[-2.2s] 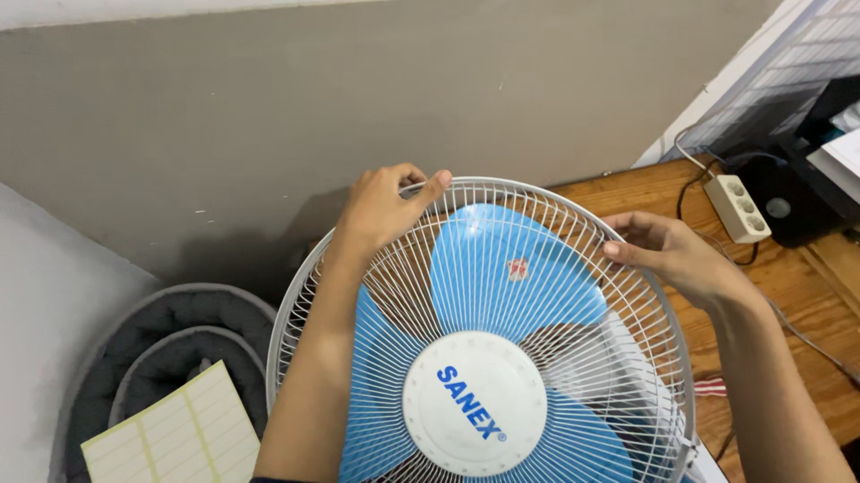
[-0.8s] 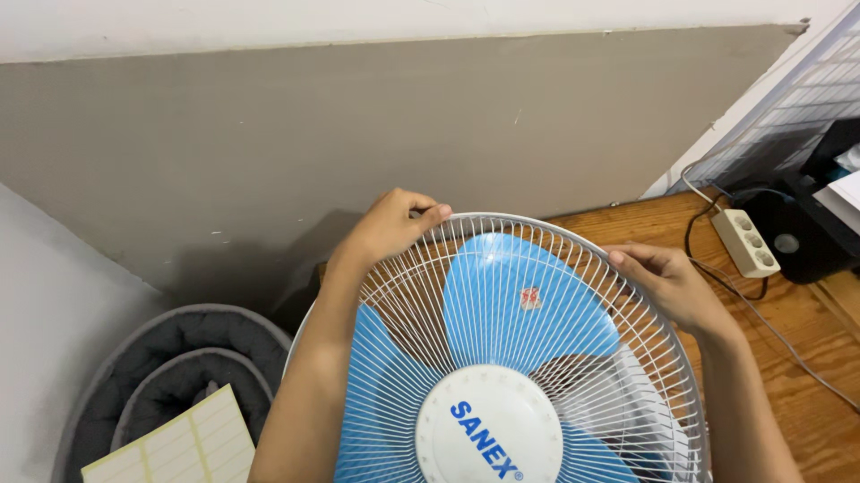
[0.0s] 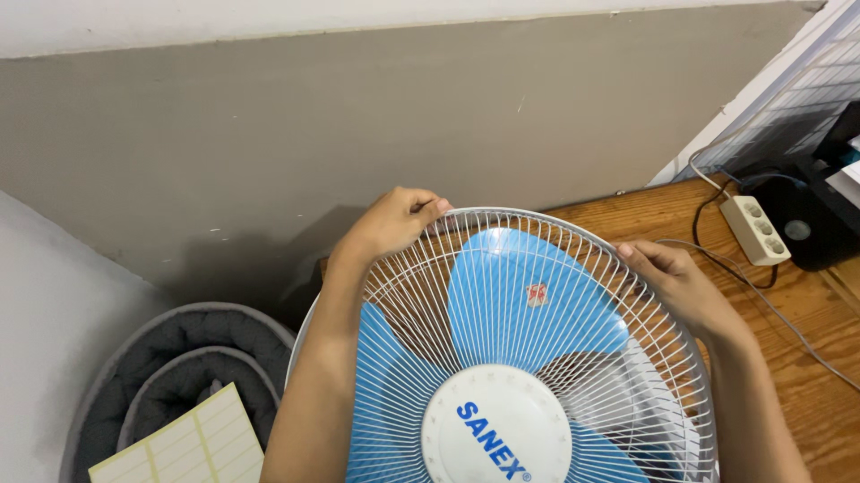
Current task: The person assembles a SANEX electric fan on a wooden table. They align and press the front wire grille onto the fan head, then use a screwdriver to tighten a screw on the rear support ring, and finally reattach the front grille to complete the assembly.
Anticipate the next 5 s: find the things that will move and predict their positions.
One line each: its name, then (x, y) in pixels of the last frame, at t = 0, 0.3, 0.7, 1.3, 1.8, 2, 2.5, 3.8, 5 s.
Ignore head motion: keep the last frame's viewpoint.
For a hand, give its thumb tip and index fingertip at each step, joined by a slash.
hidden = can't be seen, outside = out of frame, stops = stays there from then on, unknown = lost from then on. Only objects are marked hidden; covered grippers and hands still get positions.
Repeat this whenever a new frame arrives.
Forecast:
SANEX fan with white wire grille and blue blades: (497, 416) (499, 417) (492, 421) (485, 430) (488, 433) (485, 430) (484, 422) (499, 394) (491, 326)
left hand: (448, 203)/(445, 218) (451, 207)/(454, 220) (441, 202)/(440, 221) (590, 253)/(558, 216) (588, 256)/(548, 226) (588, 252)/(550, 223) (587, 247)/(550, 224) outside outside
right hand: (621, 251)/(605, 261) (626, 253)/(605, 254) (670, 310)/(654, 297) (672, 320)/(655, 303) (672, 318)/(656, 304) (689, 352)/(671, 335) (664, 374)/(660, 349) (672, 340)/(652, 348) (657, 280)/(624, 290)

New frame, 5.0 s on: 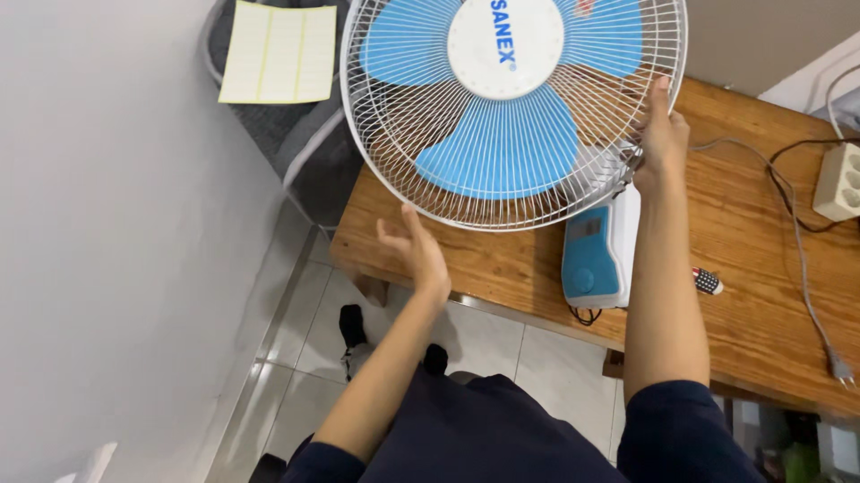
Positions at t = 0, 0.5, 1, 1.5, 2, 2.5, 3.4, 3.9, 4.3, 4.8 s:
left hand: (406, 209)/(383, 221) (401, 193)/(408, 193) (388, 187)/(397, 192) (372, 160)/(386, 176) (419, 149)/(382, 158) (436, 152)/(385, 161) (428, 145)/(387, 160) (426, 143)/(382, 161) (425, 145)/(381, 161) (417, 139)/(370, 143)
right hand: (666, 79)/(635, 99) (673, 103)/(648, 93) (680, 111)/(656, 100) (678, 109)/(659, 97) (676, 126)/(654, 115) (634, 176)/(620, 171) (627, 212)/(608, 186) (599, 215)/(621, 199) (601, 210)/(623, 195) (595, 206)/(614, 188)

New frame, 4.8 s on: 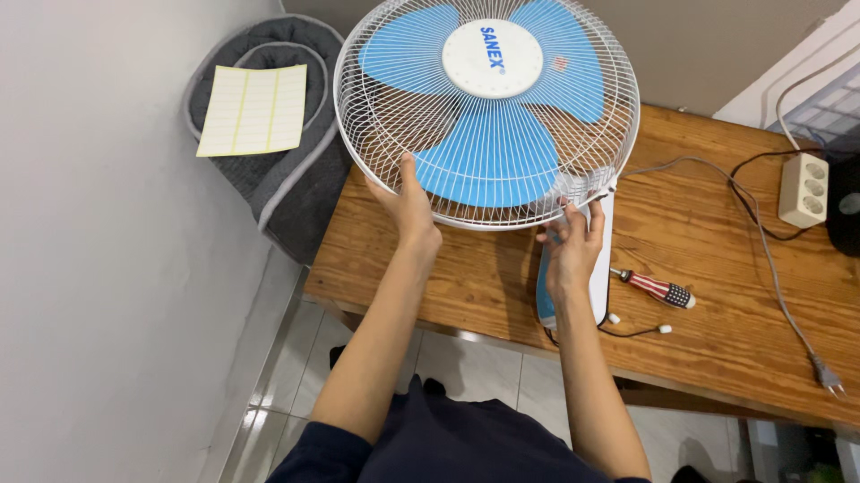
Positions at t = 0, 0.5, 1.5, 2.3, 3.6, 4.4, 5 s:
SANEX fan with white wire grille and blue blades: (490, 81) (492, 79) (495, 75) (497, 70) (491, 69) (483, 74) (468, 74)
left hand: (409, 158)/(366, 168) (406, 159)/(367, 164) (377, 177)/(380, 162) (385, 167)/(382, 154) (376, 166)/(384, 167) (381, 177)/(388, 181) (377, 179)/(387, 185)
right hand: (572, 209)/(587, 194) (572, 207)/(592, 185) (577, 198)/(590, 177) (577, 195)/(594, 176) (574, 199)/(592, 191) (492, 222)/(496, 226) (442, 220)/(447, 226)

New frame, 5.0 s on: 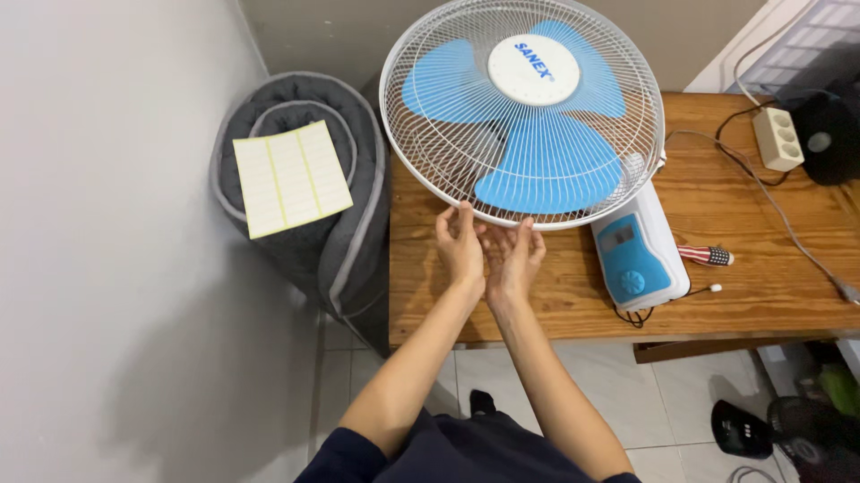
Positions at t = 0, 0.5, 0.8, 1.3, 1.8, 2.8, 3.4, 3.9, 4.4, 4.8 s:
SANEX fan with white wire grille and blue blades: (529, 89) (520, 91) (515, 92) (517, 92) (517, 82) (514, 91) (514, 104) (513, 105) (509, 106) (507, 110)
left hand: (465, 203)/(466, 206) (461, 215)/(461, 221) (456, 214)/(460, 220) (392, 146)/(391, 151) (387, 135)/(389, 140) (379, 131)/(388, 144) (379, 93)/(390, 98) (383, 90)/(401, 95) (387, 67)/(400, 77) (383, 73)/(394, 61)
right hand: (530, 225)/(526, 230) (496, 208)/(480, 215) (497, 206)/(478, 215) (505, 206)/(489, 209) (505, 201)/(482, 205) (534, 229)/(524, 221) (527, 241)/(523, 233) (527, 241)/(523, 234) (529, 242)/(529, 235) (526, 245)/(532, 247)

